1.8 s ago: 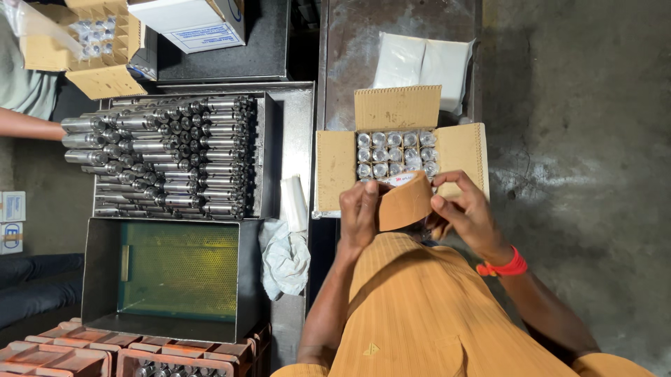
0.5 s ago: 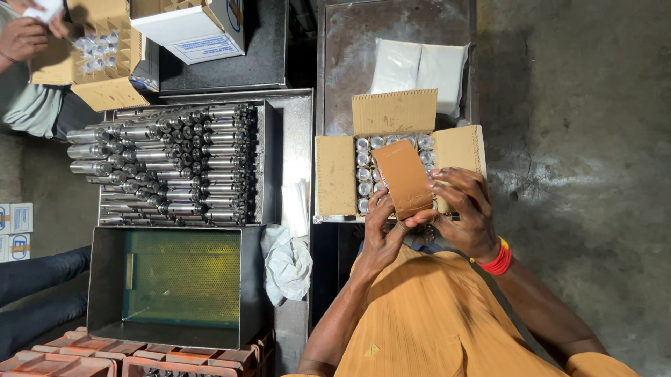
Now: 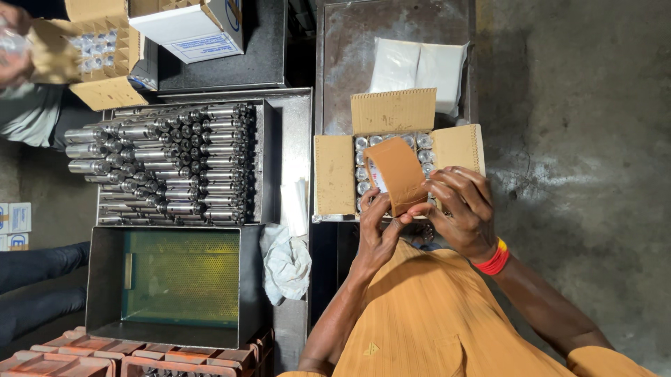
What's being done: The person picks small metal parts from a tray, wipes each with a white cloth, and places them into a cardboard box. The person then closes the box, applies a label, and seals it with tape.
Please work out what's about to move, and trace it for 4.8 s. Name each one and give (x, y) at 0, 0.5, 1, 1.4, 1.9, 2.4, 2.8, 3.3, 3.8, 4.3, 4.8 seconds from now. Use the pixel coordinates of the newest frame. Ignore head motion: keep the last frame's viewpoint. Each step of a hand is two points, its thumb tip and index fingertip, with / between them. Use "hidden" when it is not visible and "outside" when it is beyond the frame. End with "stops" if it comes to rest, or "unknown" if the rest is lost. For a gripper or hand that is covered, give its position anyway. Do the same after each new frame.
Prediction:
brown packing tape roll: (396, 177) (393, 170) (401, 177) (408, 183) (404, 205) (407, 173) (410, 180) (418, 185) (422, 186) (411, 221) (405, 233)
left hand: (412, 215)/(407, 198) (411, 209)/(405, 192) (406, 210)/(402, 191) (405, 213)/(403, 192) (358, 177)/(379, 176) (422, 215)/(404, 178) (418, 219)/(399, 179) (417, 224)/(402, 178) (429, 228)/(412, 184) (401, 194)/(408, 204) (404, 195)/(405, 216)
right hand: (410, 207)/(428, 184) (409, 198)/(427, 178) (410, 207)/(427, 174) (416, 216)/(433, 173) (436, 205)/(417, 190) (436, 207)/(443, 192) (434, 218)/(445, 201) (435, 221)/(451, 199) (438, 217)/(454, 197) (434, 210)/(428, 198) (431, 241)/(430, 222)

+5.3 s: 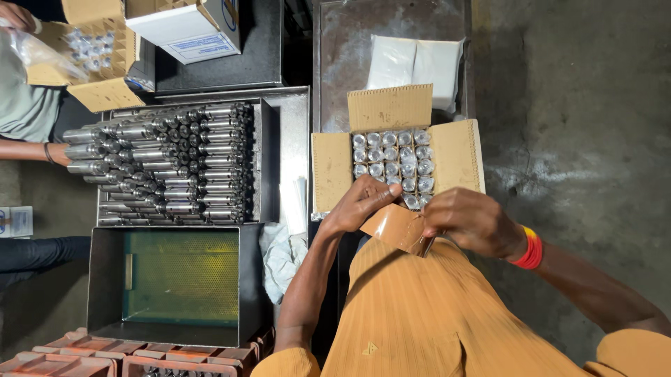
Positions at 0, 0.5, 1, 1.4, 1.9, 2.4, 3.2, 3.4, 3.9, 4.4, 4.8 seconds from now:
brown packing tape roll: (401, 227) (406, 223) (397, 208) (403, 212) (423, 213) (507, 194) hidden hidden hidden hidden hidden
white cardboard box of metal parts: (392, 169) (392, 169) (392, 169) (392, 169) (392, 169) (392, 169) (392, 168) (391, 169) (396, 173) (402, 174) (407, 179)
left hand: (401, 187)/(391, 214) (409, 180)/(393, 206) (404, 154)/(405, 179) (414, 160)/(410, 184) (428, 164)/(431, 184) (409, 222)/(396, 194) (396, 213)/(394, 204) (392, 217)/(393, 207) (394, 185)/(351, 146) (362, 143)/(361, 132) (395, 121)/(390, 124)
right hand: (428, 235)/(426, 216) (439, 211)/(432, 212) (415, 217)/(412, 188) (435, 207)/(429, 205) (445, 209)/(437, 203) (516, 177)/(518, 175) (453, 153)/(457, 146) (471, 143)/(469, 134) (401, 129)/(403, 87) (405, 183)/(404, 165) (455, 160)/(447, 159)

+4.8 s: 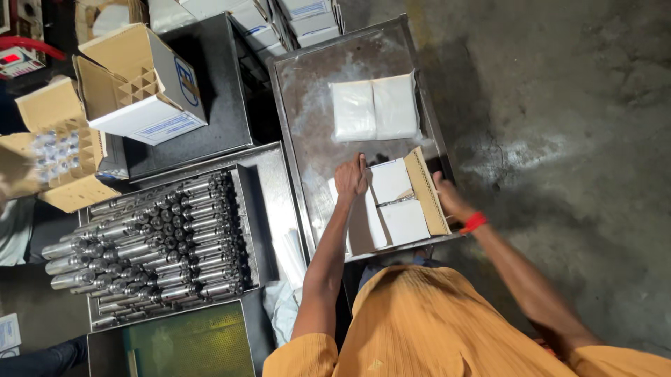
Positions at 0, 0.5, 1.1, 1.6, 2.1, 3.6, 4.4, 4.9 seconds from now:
brown packing tape roll: hidden (440, 203) (453, 179) (386, 203) (388, 198) (377, 210) (372, 205) (368, 207)
white cardboard box of metal parts: (387, 205) (376, 207) (379, 206) (372, 209) stops
left hand: (364, 151)/(360, 154) (377, 150)/(369, 164) (375, 148)/(367, 165) (345, 152)/(345, 145) (404, 219)/(398, 206) (385, 201)/(388, 208) (377, 196)/(384, 202) (373, 196)/(380, 207)
right hand: (428, 176)/(420, 175) (378, 195)/(379, 177) (443, 184)/(448, 180) (387, 226)/(391, 210) (402, 222)/(400, 207) (360, 139)/(363, 138) (351, 164)/(359, 162) (357, 167)/(360, 165)

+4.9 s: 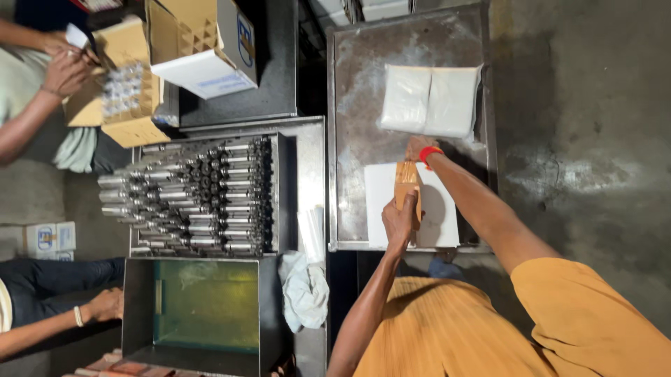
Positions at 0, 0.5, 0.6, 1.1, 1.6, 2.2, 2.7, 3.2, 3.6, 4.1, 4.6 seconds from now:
brown packing tape roll: (408, 201) (414, 204) (412, 215) (407, 269) (413, 287) (413, 287) (405, 286) (391, 284) (386, 285) (384, 290) (336, 271)
white cardboard box of metal parts: (411, 205) (411, 205) (411, 205) (411, 205) (408, 198) (414, 220) (407, 218) (401, 218) (394, 219) (406, 217) (422, 207)
left hand: (413, 189)/(417, 201) (411, 187)/(410, 190) (408, 201)/(410, 210) (398, 232)/(394, 246) (365, 211)/(358, 199) (379, 239)/(360, 228) (406, 256)/(406, 259) (412, 258)/(400, 262) (397, 248)/(395, 260) (391, 254)/(395, 272) (338, 247)/(344, 243)
right hand: (401, 155)/(406, 153) (411, 149)/(414, 150) (409, 147)/(413, 147) (405, 147)/(409, 147) (444, 138)/(428, 130) (456, 176)/(453, 167) (413, 182)/(417, 166) (404, 181)/(410, 165) (402, 184)/(407, 166) (411, 188)/(414, 172) (386, 269)/(382, 258)

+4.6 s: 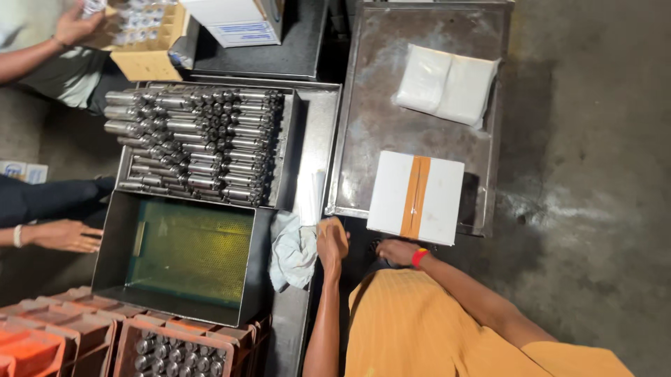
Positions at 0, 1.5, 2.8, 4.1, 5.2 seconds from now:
brown packing tape roll: (332, 235) (361, 172) (361, 172) hidden hidden
white cardboard box of metal parts: (416, 198) (423, 207) (566, 253) (515, 111) (522, 70)
left hand: (329, 224)/(335, 223) (377, 188)/(386, 178) (524, 228)/(501, 212) (495, 101)/(484, 101) (495, 122)/(492, 125)
right hand: (373, 252)/(370, 242) (479, 161)/(452, 154) (633, 219)/(599, 216) (537, 94)/(523, 99) (542, 97)/(544, 95)

